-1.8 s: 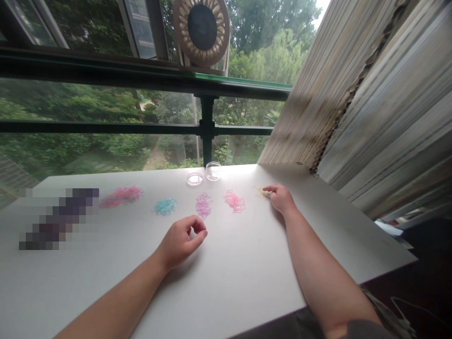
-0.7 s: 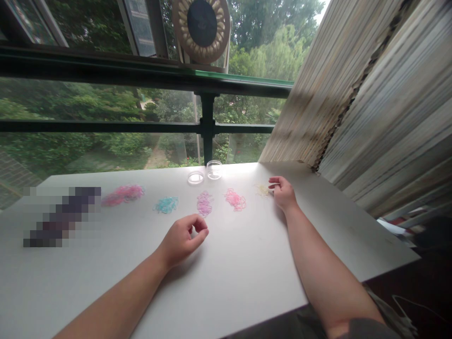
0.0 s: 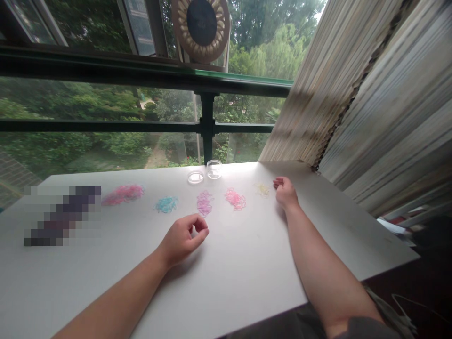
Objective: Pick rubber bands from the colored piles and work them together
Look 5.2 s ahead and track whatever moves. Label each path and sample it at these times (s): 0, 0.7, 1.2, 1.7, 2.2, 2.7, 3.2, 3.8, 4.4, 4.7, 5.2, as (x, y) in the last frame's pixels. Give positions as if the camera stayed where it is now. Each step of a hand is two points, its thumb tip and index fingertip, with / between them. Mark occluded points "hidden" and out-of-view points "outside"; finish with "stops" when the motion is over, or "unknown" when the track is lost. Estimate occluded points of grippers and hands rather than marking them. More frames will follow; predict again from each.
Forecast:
small yellow rubber band: hidden hidden hidden hidden hidden hidden (106, 212) (206, 211) (209, 218) (213, 220) (214, 223)
left hand: (206, 231)/(204, 234) (206, 231)/(204, 234) (193, 221)/(194, 223) (124, 220)/(116, 216) (123, 214)/(107, 210) (123, 213)/(108, 209) (114, 220)/(109, 213) (205, 213)/(206, 209) (209, 223)/(209, 219) (210, 223)/(209, 221) (212, 226)/(211, 224)
right hand: (278, 186)/(275, 181) (280, 185)/(278, 178) (251, 189)/(250, 192) (226, 225)/(234, 230) (224, 225)/(234, 230) (225, 224)/(231, 229) (224, 226)/(229, 230) (224, 226)/(226, 230) (214, 222)/(211, 217) (220, 222)/(218, 217) (216, 227)/(215, 227)

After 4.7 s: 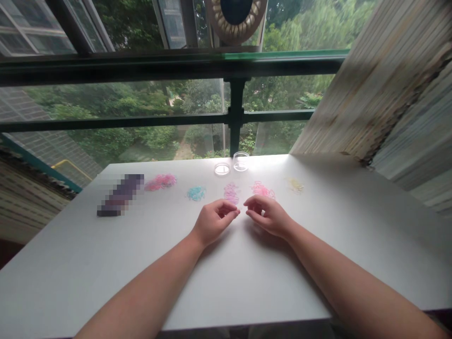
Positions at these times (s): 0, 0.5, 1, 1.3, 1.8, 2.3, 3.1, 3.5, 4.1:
small yellow rubber band: (241, 211) (241, 214) (242, 214) (242, 213) (242, 215) (241, 216) (242, 214) (248, 206) (260, 194)
right hand: (248, 214)/(246, 209) (244, 218)/(243, 219) (247, 217)/(244, 217) (248, 216)/(246, 216) (248, 217)/(245, 216) (246, 219)/(245, 220) (248, 216)/(246, 218) (252, 209)/(250, 210) (264, 195)/(261, 197)

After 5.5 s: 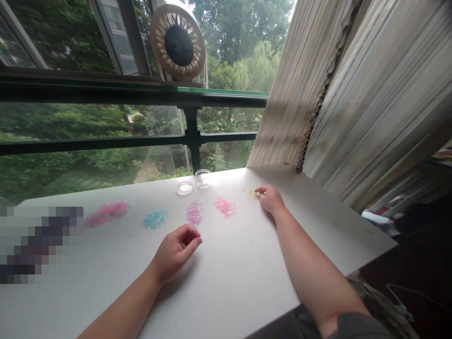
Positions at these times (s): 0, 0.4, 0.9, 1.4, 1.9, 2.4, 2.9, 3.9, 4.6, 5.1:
small yellow rubber band: hidden hidden hidden hidden hidden hidden (89, 230) (87, 239) (92, 238) (159, 225)
left hand: (200, 240)/(198, 242) (201, 240)/(198, 242) (201, 240)/(198, 242) (199, 240)/(198, 242) (107, 232)/(92, 224) (92, 233)/(79, 223) (86, 239)/(86, 232) (84, 248)/(86, 241) (87, 243)/(90, 244) (158, 228)/(161, 226)
right hand: (262, 194)/(255, 193) (261, 195)/(250, 192) (262, 193)/(255, 192) (232, 205)/(247, 212) (214, 244)/(231, 240) (214, 244)/(231, 238) (214, 240)/(232, 236) (215, 244)/(232, 237) (215, 241)/(231, 239) (214, 241)/(221, 243)

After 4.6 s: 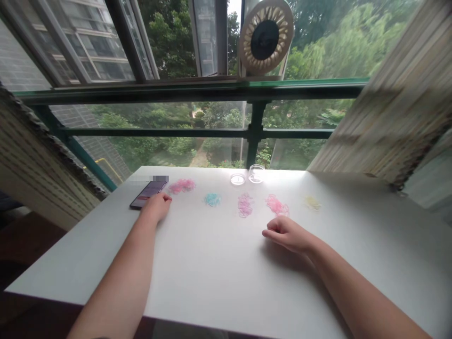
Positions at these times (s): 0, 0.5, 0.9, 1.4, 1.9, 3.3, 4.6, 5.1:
small yellow rubber band: (172, 199) (217, 203) (257, 224) (250, 225) (255, 227) stops
left hand: (169, 201)/(170, 202) (216, 205)/(218, 204) (255, 224)/(257, 225) (249, 226)/(249, 226) (252, 231)/(252, 229) (250, 228)/(250, 228) stops
right hand: (263, 234)/(281, 238) (263, 233)/(269, 238) (258, 226)/(259, 225) (251, 227)/(252, 228) (260, 229)/(261, 231) (259, 233)/(258, 233) (257, 233)/(257, 233) (255, 231)/(257, 232)

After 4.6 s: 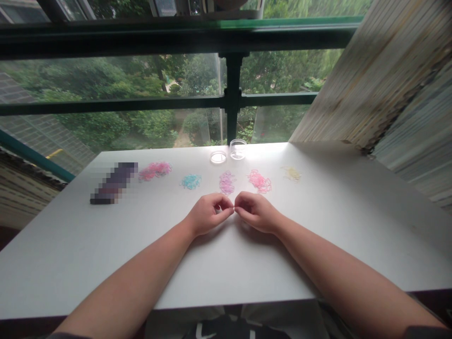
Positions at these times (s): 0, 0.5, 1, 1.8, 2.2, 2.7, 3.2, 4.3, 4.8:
small yellow rubber band: (234, 208) (233, 208) (234, 205) (236, 199) (234, 207) stops
right hand: (239, 211)/(238, 211) (236, 210)/(237, 211) (238, 206)/(238, 207) (242, 202)/(238, 203) (238, 212)/(239, 210) (241, 208)/(240, 208) (241, 205)/(240, 206) (238, 209)/(237, 209) (238, 210)/(237, 209)

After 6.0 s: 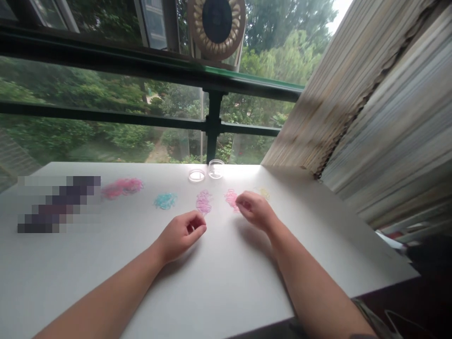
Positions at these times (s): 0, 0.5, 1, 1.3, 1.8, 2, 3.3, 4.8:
small yellow rubber band: (236, 202) (268, 194) (266, 193) (266, 192) (266, 193) (266, 194) (267, 192) hidden
right hand: (242, 206)/(238, 207) (270, 194)/(267, 195) (271, 195)/(266, 193) (274, 194)/(266, 193) (269, 192)/(267, 193) (269, 193)/(268, 195) (271, 192)/(267, 192) (280, 189)/(273, 187)

